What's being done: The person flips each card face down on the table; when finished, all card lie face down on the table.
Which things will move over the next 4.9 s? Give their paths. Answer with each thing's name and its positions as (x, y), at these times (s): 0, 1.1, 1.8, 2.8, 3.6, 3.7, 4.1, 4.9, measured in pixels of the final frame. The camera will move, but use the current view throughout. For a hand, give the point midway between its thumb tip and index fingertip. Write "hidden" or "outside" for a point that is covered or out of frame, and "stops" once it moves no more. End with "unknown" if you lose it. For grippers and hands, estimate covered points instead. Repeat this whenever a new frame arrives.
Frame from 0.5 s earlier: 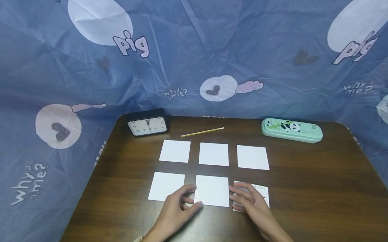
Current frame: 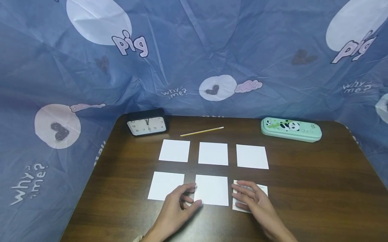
left hand: (197, 190) (231, 196) (239, 198) (241, 200) (243, 192) (243, 190) (235, 186) (235, 188)
right hand: (233, 184) (267, 186) (270, 194) (270, 189) (247, 189) (245, 189) (250, 186) (265, 184)

